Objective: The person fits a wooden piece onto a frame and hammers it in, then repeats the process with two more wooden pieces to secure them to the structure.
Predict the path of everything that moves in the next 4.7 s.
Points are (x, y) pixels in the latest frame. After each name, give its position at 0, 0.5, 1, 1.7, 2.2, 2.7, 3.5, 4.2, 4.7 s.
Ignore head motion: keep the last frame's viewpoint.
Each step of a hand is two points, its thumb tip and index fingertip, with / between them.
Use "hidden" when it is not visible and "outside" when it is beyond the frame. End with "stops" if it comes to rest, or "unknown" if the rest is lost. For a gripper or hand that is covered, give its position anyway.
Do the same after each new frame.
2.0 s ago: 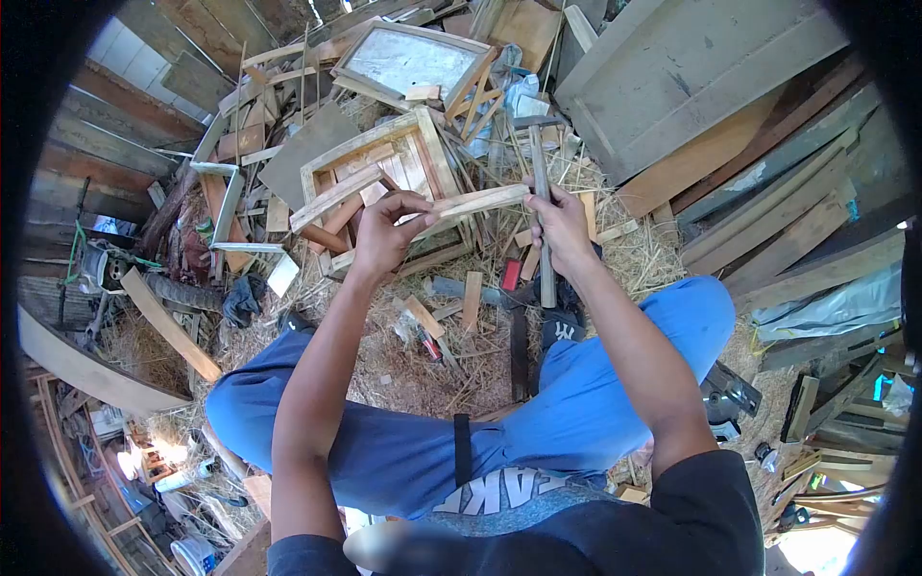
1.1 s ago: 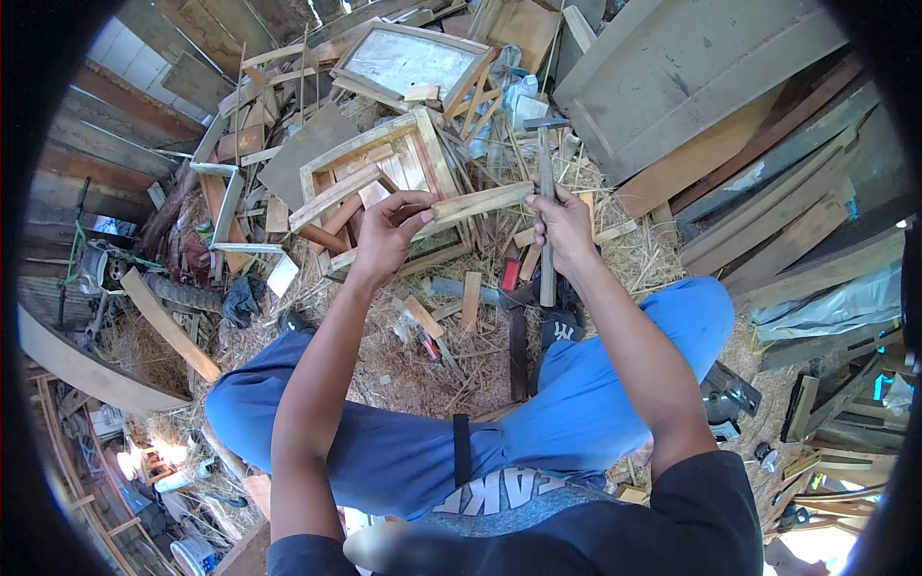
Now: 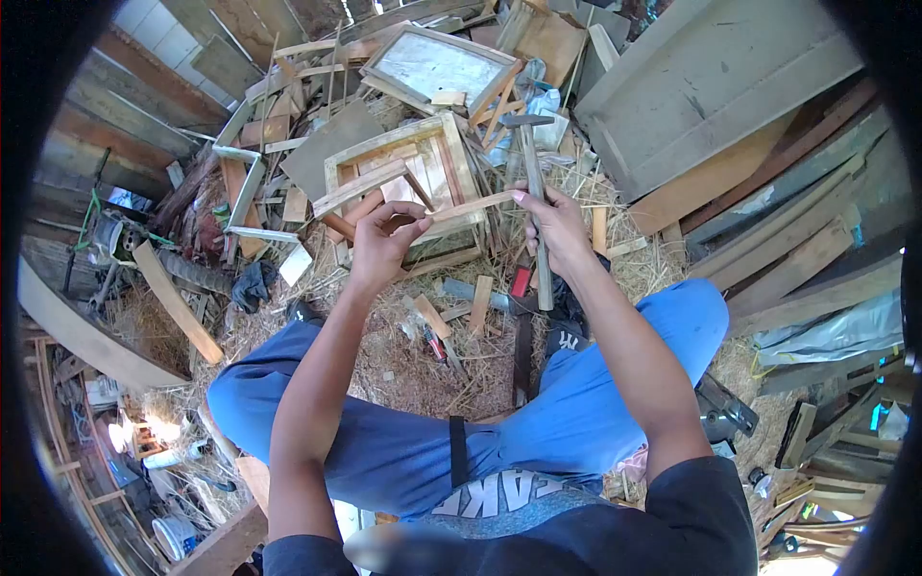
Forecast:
pale wooden slat: (470, 207) (392, 242) (358, 255) (357, 273) (341, 261) (330, 239) (340, 241) (359, 196) (369, 190)
hammer: (537, 202) (472, 194) (459, 207) stops
small U-shaped wooden frame: (367, 199) (367, 199) (367, 199) (369, 204) (385, 209) (385, 213) (388, 222) stops
left hand: (428, 222)/(423, 210) (332, 256)/(326, 247) (305, 267)/(301, 260) (299, 267)/(300, 258) (289, 259)/(297, 253) (276, 250)/(292, 245) (277, 236)/(298, 236) (303, 201)/(320, 204) (311, 193)/(324, 195)
right hand: (515, 190)/(513, 186) (455, 180)/(460, 168) (429, 194)/(434, 166) (405, 169)/(413, 157) (432, 174)/(425, 179) (421, 193)/(423, 184) (430, 209)/(427, 196) (429, 208)/(426, 193) (423, 200)/(425, 158)

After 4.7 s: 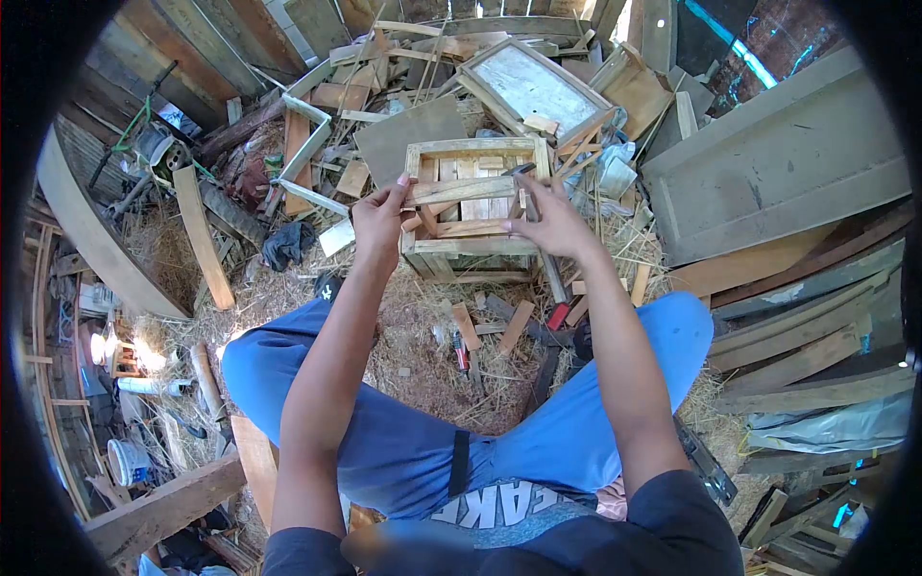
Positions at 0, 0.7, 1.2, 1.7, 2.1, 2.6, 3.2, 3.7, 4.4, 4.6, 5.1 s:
pale wooden slat: (462, 190) (466, 189) (475, 173) (474, 178) (470, 188) stops
left hand: (404, 174)/(414, 180) (404, 178)/(418, 183) (427, 199)/(425, 178) (428, 205)/(422, 180) (427, 206)/(419, 181) (429, 210)/(422, 179) (428, 204)/(422, 177) (428, 202)/(422, 172) (427, 204)/(422, 175) (426, 203)/(422, 177) (424, 196)/(419, 176)
right hand: (511, 216)/(521, 176) (505, 196)/(507, 170) (510, 187)/(511, 166) (514, 184)/(518, 163) (508, 193)/(510, 168) (508, 194)/(507, 170) (523, 185)/(518, 163) (520, 189)/(518, 168) (520, 187)/(516, 168) (526, 178)/(516, 169) (525, 181)/(518, 169)

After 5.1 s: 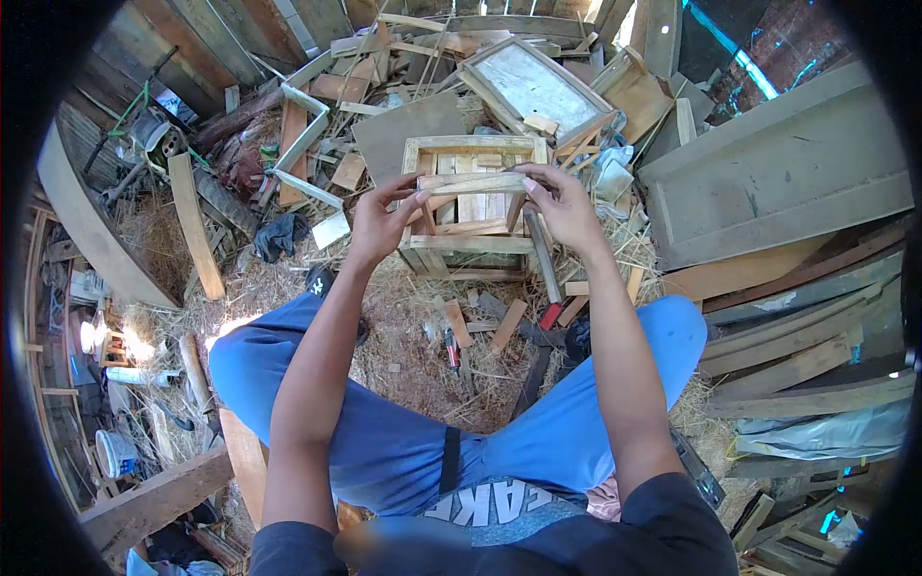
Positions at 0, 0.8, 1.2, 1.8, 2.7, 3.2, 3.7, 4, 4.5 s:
left hand: (423, 191)/(418, 171) (416, 176)/(425, 171) (414, 163)/(424, 158) (422, 173)/(432, 170) (423, 177)/(431, 186) stops
right hand: (525, 179)/(518, 167) (520, 177)/(514, 165) (534, 171)/(528, 157) (537, 190)/(530, 178) (521, 209)/(522, 183) (519, 211)/(516, 201) (519, 214)/(518, 192) (521, 210)/(521, 182) (530, 190)/(519, 171)

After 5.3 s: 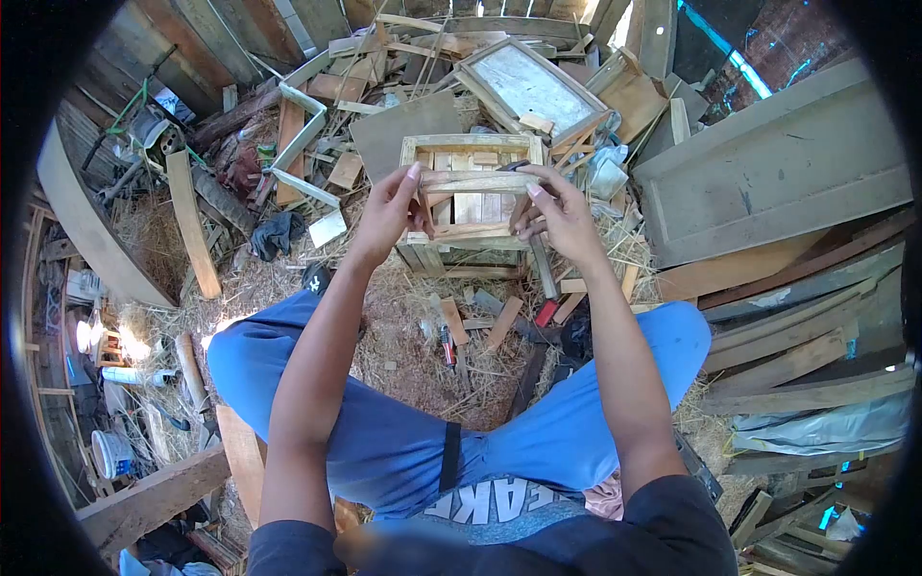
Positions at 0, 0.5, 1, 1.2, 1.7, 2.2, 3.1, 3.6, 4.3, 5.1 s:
pale wooden slat: (477, 181) (474, 216) (490, 208) (490, 206) (490, 210) (496, 200) (500, 200) (490, 196) (489, 187) (485, 184)
small U-shaped wooden frame: (471, 228) (468, 187) (472, 107) (473, 99) (475, 98) (476, 156) (486, 236) (482, 234) stops
left hand: (418, 166)/(432, 177) (410, 176)/(417, 172) (420, 184)/(410, 138) (420, 180)/(409, 131) (421, 182)/(412, 131) (428, 175)/(438, 160) (449, 214)/(445, 192) (449, 206)/(445, 170) (439, 194)/(435, 168) (434, 193)/(434, 169)
right hand: (529, 183)/(518, 169) (515, 207)/(515, 187) (531, 207)/(529, 190) (532, 211)/(533, 191) (537, 212)/(538, 193) (547, 188)/(542, 176) (547, 184)/(545, 184) (534, 183)/(532, 183) (538, 202)/(535, 170) (531, 202)/(533, 172)

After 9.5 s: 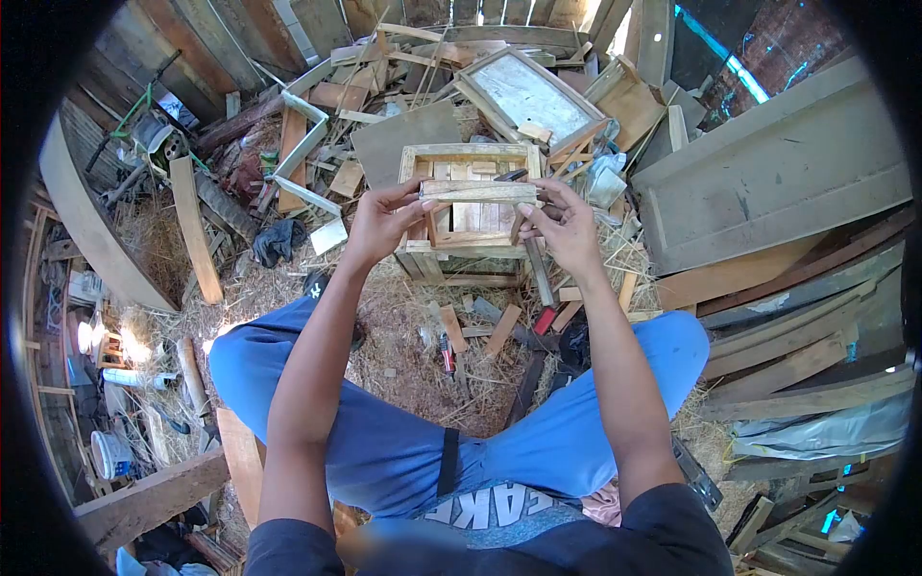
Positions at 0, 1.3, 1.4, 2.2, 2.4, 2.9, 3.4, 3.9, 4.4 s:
pale wooden slat: (478, 192) (478, 191) (477, 191) (478, 191) (482, 193) (495, 192) stops
left hand: (428, 201)/(425, 175) (428, 200)/(427, 170) (428, 201)/(427, 171) (449, 194)/(451, 151) (480, 202)/(491, 170) (486, 199)/(497, 179) (489, 198)/(499, 176) (490, 198)/(500, 175) (483, 197)/(491, 172)

